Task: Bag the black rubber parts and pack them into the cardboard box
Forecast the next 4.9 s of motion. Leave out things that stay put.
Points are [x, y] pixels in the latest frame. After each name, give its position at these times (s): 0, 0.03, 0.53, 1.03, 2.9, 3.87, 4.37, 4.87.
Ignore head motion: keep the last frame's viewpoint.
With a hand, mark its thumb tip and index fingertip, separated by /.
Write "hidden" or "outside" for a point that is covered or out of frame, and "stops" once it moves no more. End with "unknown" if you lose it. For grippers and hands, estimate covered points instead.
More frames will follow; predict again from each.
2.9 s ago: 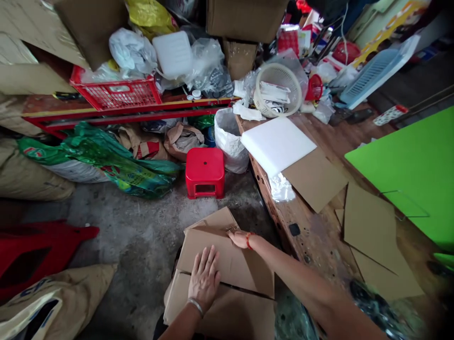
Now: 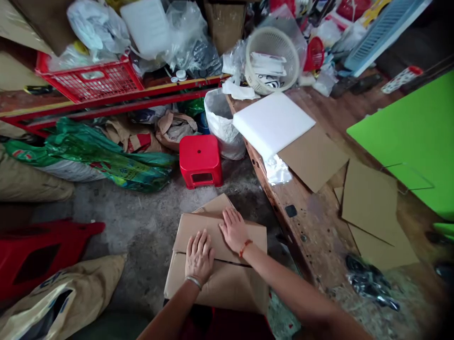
left hand: [210, 251]/[211, 237] [210, 250]/[212, 237] [187, 235]/[171, 228] [192, 234]/[177, 228] [192, 246]/[175, 246] [170, 245]/[173, 244] [173, 243]/[178, 240] [173, 242]/[176, 241]
right hand: [222, 225]/[222, 214] [221, 231]/[221, 218] [218, 259]/[214, 240] unknown

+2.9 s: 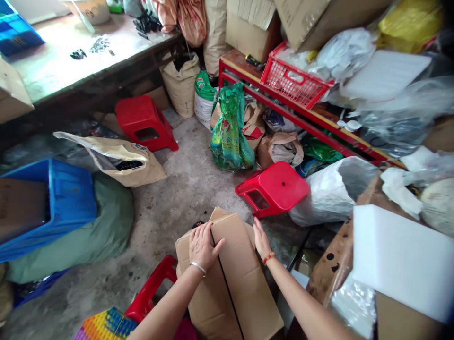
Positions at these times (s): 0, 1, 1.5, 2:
left hand: [221, 239]/[212, 223] [211, 218]/[210, 218] stops
right hand: [250, 221]/[245, 213] [220, 217]/[219, 211] unknown

